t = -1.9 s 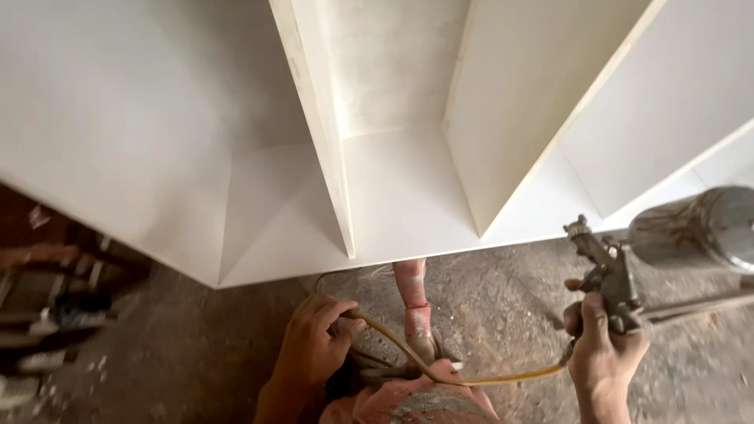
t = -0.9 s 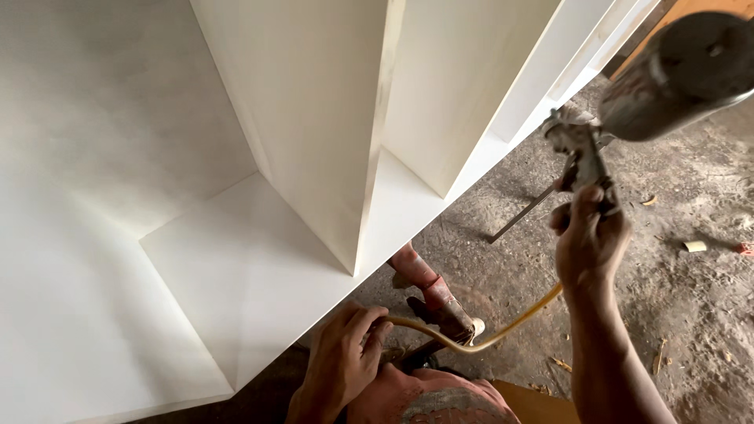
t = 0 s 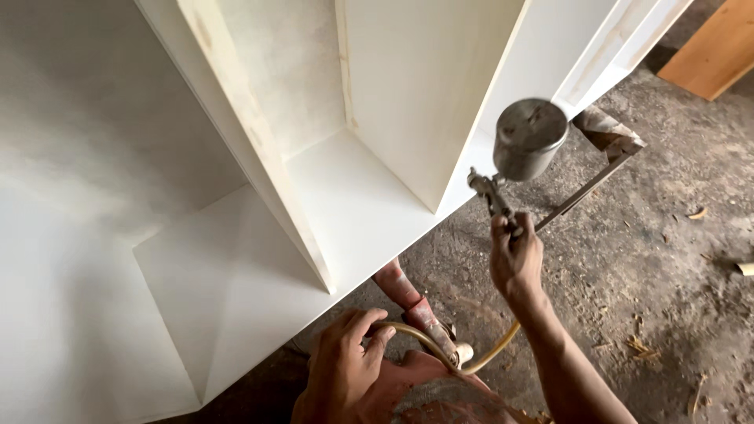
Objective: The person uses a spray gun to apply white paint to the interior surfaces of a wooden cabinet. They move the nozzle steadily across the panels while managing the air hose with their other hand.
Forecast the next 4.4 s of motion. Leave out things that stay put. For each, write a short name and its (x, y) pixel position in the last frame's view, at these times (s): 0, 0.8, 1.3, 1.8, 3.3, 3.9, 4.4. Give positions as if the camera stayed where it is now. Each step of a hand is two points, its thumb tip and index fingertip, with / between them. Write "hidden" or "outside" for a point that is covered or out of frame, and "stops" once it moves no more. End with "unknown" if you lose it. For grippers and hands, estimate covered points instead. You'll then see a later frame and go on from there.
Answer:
metal spray gun with paint cup: (498, 180) (520, 147) (507, 153) (523, 128) (498, 161) (481, 184) (486, 187)
yellow air hose: (450, 364) (435, 341) (441, 341) (440, 335) (439, 335) (432, 332) (430, 331)
left hand: (390, 329)/(382, 313) (393, 317)/(389, 305) (406, 310)/(400, 300) (405, 310)/(399, 301) (413, 318)/(406, 312) stops
right hand: (502, 212)/(502, 221) (508, 187)/(515, 194) (499, 187)/(509, 199) (509, 166)/(522, 180) (485, 196)/(500, 202) (471, 216)/(486, 221) (476, 219)/(488, 225)

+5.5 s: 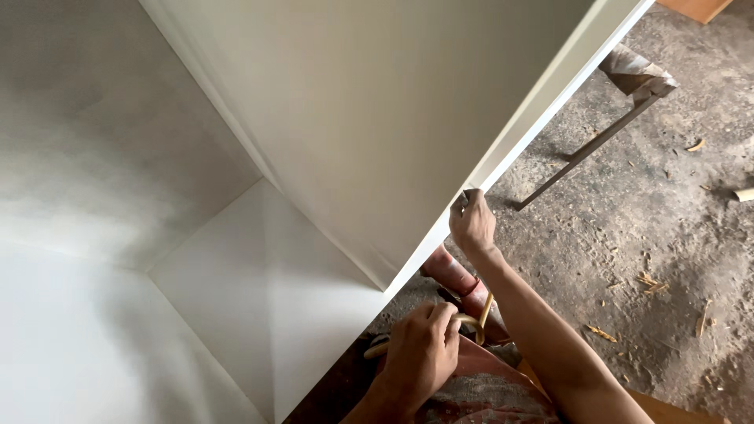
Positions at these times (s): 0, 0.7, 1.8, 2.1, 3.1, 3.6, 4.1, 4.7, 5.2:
metal spray gun with paint cup: (463, 201) hidden (397, 145) (427, 166) (480, 186) (494, 198) (489, 195) (520, 185) (550, 151)
yellow air hose: (475, 323) (468, 315) (468, 298) (481, 301) (497, 329) (504, 344) (505, 342) (516, 349) (525, 348)
left hand: (460, 323)/(454, 315) (457, 318)/(454, 310) (451, 302)/(448, 293) (466, 308)/(461, 301) (474, 321)/(471, 309) (481, 331)/(479, 320) (483, 330)/(479, 323) (490, 333)/(485, 318) (495, 333)/(489, 318)
right hand: (457, 199)/(468, 195) (438, 193)/(443, 192) (395, 173)/(414, 175) (422, 193)/(439, 196) (470, 217)/(482, 222) (487, 232)/(499, 232) (483, 225)/(497, 227) (517, 206)/(529, 212) (545, 189)/(558, 191)

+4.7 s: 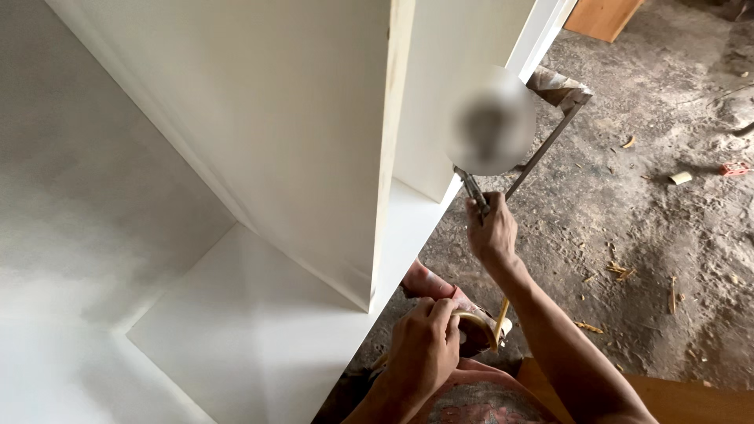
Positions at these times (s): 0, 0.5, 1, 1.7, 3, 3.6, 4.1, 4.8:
metal spray gun with paint cup: (471, 179) (490, 145) (454, 195) (448, 194) (466, 163) (463, 174) (539, 73) (577, 31)
yellow air hose: (485, 329) (492, 325) (482, 326) (482, 327) (484, 325) (488, 327) (518, 324) (529, 318)
left hand: (460, 319)/(454, 305) (463, 317)/(456, 304) (461, 321)/(454, 317) (460, 321)/(453, 320) (461, 317)/(455, 312) (463, 314)/(459, 309) (465, 312)/(460, 303) (473, 313)/(470, 303)
right hand: (472, 198)/(484, 203) (492, 178)/(504, 179) (454, 210)/(468, 210) (443, 220)/(461, 221) (462, 193)/(477, 195) (460, 203)/(475, 208) (528, 121)/(544, 126) (568, 81)/(579, 89)

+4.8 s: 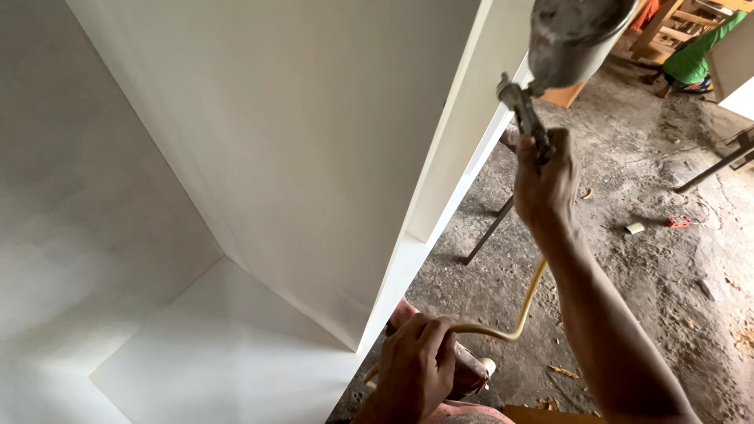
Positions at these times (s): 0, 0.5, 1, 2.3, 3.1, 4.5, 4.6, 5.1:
metal spray gun with paint cup: (533, 94) (524, 110) outside outside outside (598, 83) (573, 152) (642, 269)
yellow air hose: (507, 337) (522, 358) (521, 299) (539, 304) (534, 296) (533, 360) (527, 391) outside
left hand: (455, 334)/(452, 324) (454, 337)/(452, 325) (451, 327)/(449, 319) (456, 329)/(454, 316) (452, 320)/(450, 310) (454, 349)/(450, 335) (459, 360)/(457, 346) (494, 405)/(500, 365)
right hand: (528, 132)/(537, 140) (528, 150)/(532, 162) (600, 9)/(595, 38) (596, 16)/(601, 49) outside/(607, 31) (597, 148)/(581, 157) (580, 215)/(572, 208) (639, 323)/(622, 317)

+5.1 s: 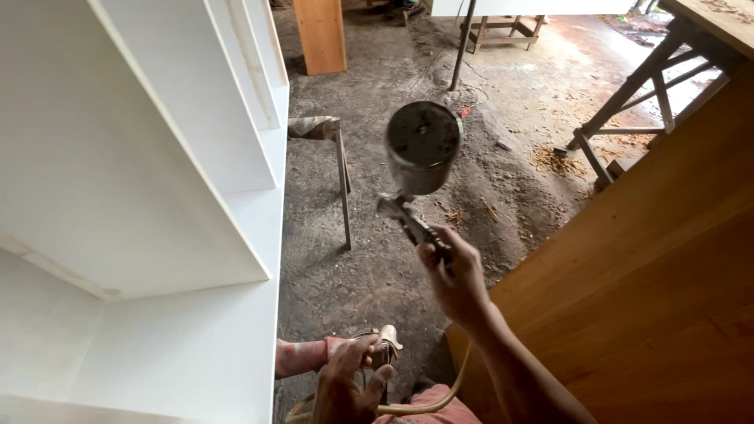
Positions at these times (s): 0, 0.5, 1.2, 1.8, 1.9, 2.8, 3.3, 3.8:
metal spray gun with paint cup: (406, 198) (318, 209) (297, 214) (195, 242) (160, 290) (236, 253) (81, 197) outside
yellow air hose: (436, 406) (467, 363) (382, 360) (343, 358) (342, 370) (448, 314) (382, 253) (281, 253)
left hand: (385, 372)/(374, 336) (390, 281)/(352, 252) (332, 264)/(292, 265) (260, 266)/(234, 243) (233, 290)/(214, 264) (275, 280)/(267, 276) (120, 224)/(131, 234) outside/(12, 200)
right hand: (424, 240)/(420, 240) (361, 245)/(349, 221) (384, 313)/(343, 260) (388, 366)/(384, 362) (420, 353)/(418, 354) (476, 171)/(475, 169) (364, 142)/(367, 143) (269, 189)/(270, 185)

